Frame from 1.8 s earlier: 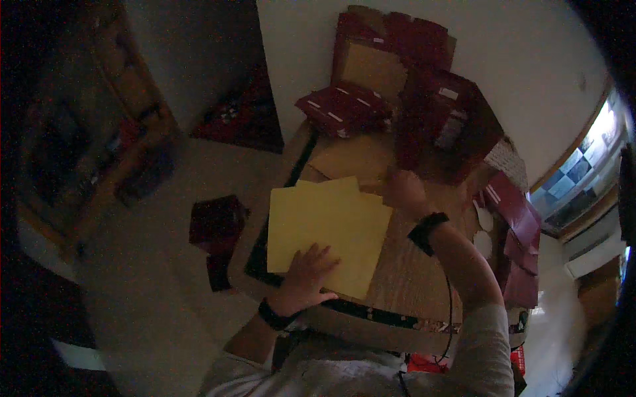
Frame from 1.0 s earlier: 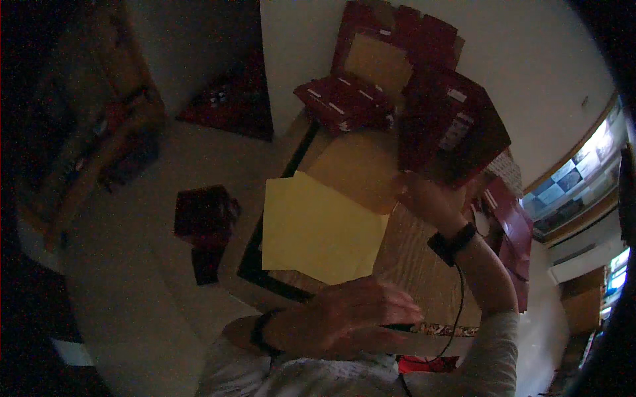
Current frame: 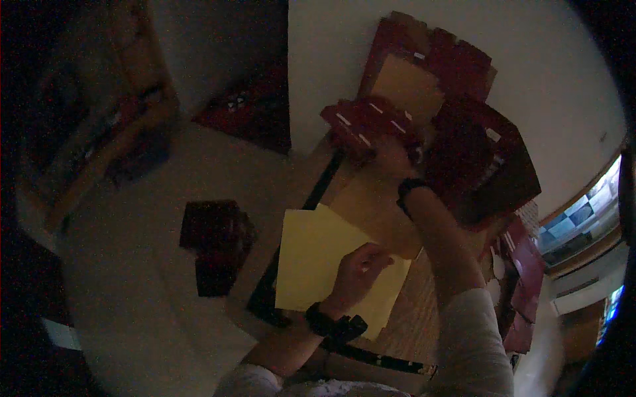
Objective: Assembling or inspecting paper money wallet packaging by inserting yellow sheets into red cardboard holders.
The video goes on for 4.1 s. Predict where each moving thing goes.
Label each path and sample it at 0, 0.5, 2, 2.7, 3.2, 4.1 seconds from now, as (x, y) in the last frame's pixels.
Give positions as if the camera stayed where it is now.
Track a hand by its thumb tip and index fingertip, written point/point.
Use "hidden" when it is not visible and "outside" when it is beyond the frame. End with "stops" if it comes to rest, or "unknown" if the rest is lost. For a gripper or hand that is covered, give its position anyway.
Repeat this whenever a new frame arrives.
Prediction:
red cardboard money wallet holder: (368, 121) (342, 123) (397, 367) (410, 363) (400, 336) (382, 331)
left hand: (372, 257)/(374, 253) (362, 243)/(354, 223) (343, 385)/(364, 379) (350, 388)/(367, 373) (360, 368)/(357, 350) (339, 369)/(334, 347)
right hand: (359, 152)/(355, 136) (365, 126)/(360, 107) (435, 367)/(440, 358) (438, 363)/(443, 348) (428, 374)/(427, 367) (453, 362)/(453, 355)

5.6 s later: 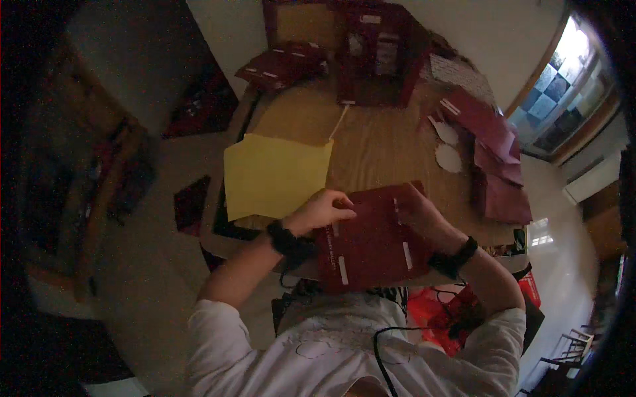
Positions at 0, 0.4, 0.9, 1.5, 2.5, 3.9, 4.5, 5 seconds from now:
left hand: (350, 215)/(348, 205) (355, 222)/(359, 211) (351, 215)/(355, 203) (364, 229)/(362, 221) (352, 258)/(359, 235) (359, 223)/(363, 214) (352, 211)/(354, 198) (353, 211)/(353, 200)
right hand: (393, 210)/(392, 195) (387, 218)/(377, 198) (395, 213)/(388, 204) (387, 229)/(385, 217) (388, 259)/(384, 231) (390, 230)/(386, 218) (391, 212)/(381, 202) (394, 213)/(383, 197)

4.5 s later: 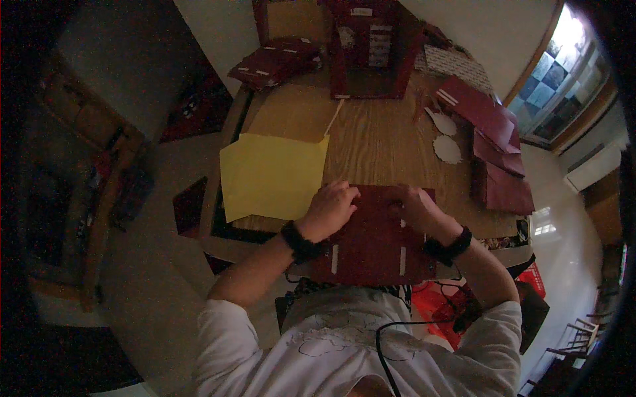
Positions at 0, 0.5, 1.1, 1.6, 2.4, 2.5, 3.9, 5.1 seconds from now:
right hand: (392, 207)/(381, 197) (395, 208)/(384, 192) (393, 214)/(386, 199) (399, 206)/(396, 200) (396, 216)/(394, 205) (397, 214)/(395, 205) (399, 200)/(395, 194) (395, 205)/(390, 194)

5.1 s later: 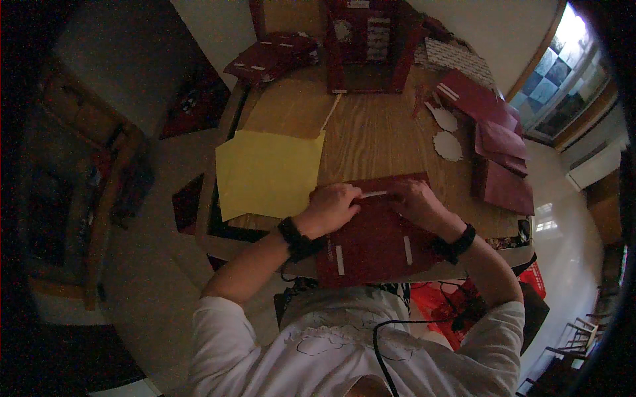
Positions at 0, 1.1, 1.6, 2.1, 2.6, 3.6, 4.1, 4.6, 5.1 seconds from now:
red cardboard money wallet holder: (374, 230) (373, 229) (369, 230) (364, 230) (376, 240) (374, 241) stops
left hand: (356, 207)/(356, 196) (356, 202)/(357, 197) (355, 205)/(355, 200) (345, 211)/(347, 206) (349, 216)/(348, 211) (351, 245)/(359, 225) (357, 267)/(366, 232) (357, 271)/(365, 234) (364, 228)/(365, 212)
right hand: (393, 202)/(388, 191) (390, 205)/(384, 194) (388, 220)/(385, 207) (390, 230)/(387, 209) (399, 208)/(387, 200) (390, 253)/(384, 223) (390, 251)/(376, 225) (391, 255)/(377, 227) (415, 260)/(413, 240)

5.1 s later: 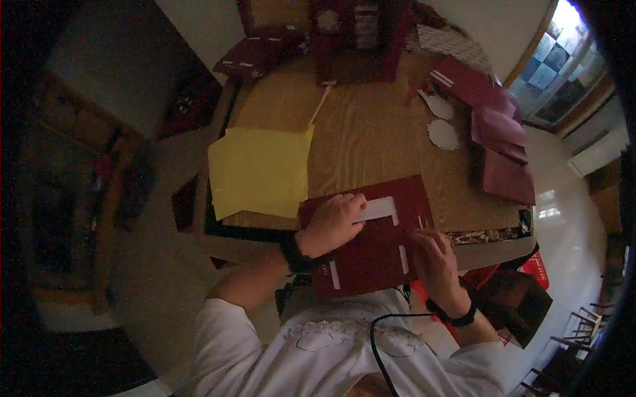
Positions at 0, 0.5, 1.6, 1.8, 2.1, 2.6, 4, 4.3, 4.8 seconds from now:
red cardboard money wallet holder: (366, 238) (381, 216) (390, 242) (387, 243) (371, 245) (372, 247) (369, 246) (371, 245) (373, 249)
left hand: (359, 223)/(360, 206) (342, 219)/(334, 212) (346, 203)/(348, 191) (346, 201)/(350, 192) (357, 210)/(358, 201) (356, 217)/(359, 204) (355, 267)/(365, 228) (363, 237)/(367, 218) (363, 226)/(364, 214)
right hand: (411, 255)/(409, 234) (425, 252)/(433, 223) (425, 232)/(428, 205) (424, 224)/(422, 212) (416, 208)/(407, 208) (399, 220)/(397, 199) (393, 252)/(381, 225) (397, 235)/(387, 211) (396, 224)/(392, 209)

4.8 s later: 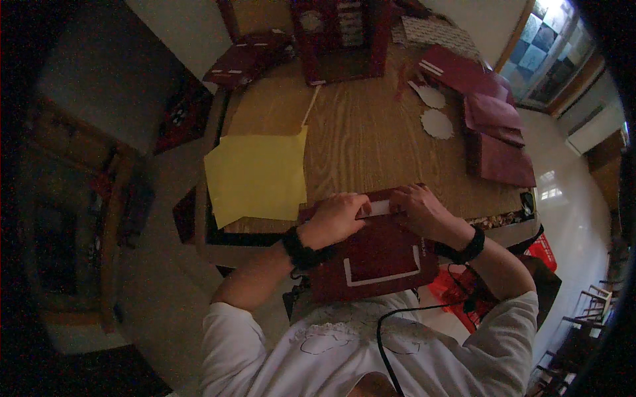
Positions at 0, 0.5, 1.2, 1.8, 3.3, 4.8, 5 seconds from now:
left hand: (363, 222)/(363, 209) (363, 220)/(363, 210) (362, 221)/(366, 209) (360, 228)/(363, 215) (372, 243)/(370, 235) (358, 213)/(356, 212) (356, 204)/(357, 200)
right hand: (396, 217)/(391, 202) (397, 216)/(393, 207) (395, 221)/(388, 205) (394, 223)/(391, 210) (396, 241)/(391, 227) (403, 249)/(393, 221) (397, 253)/(387, 222)

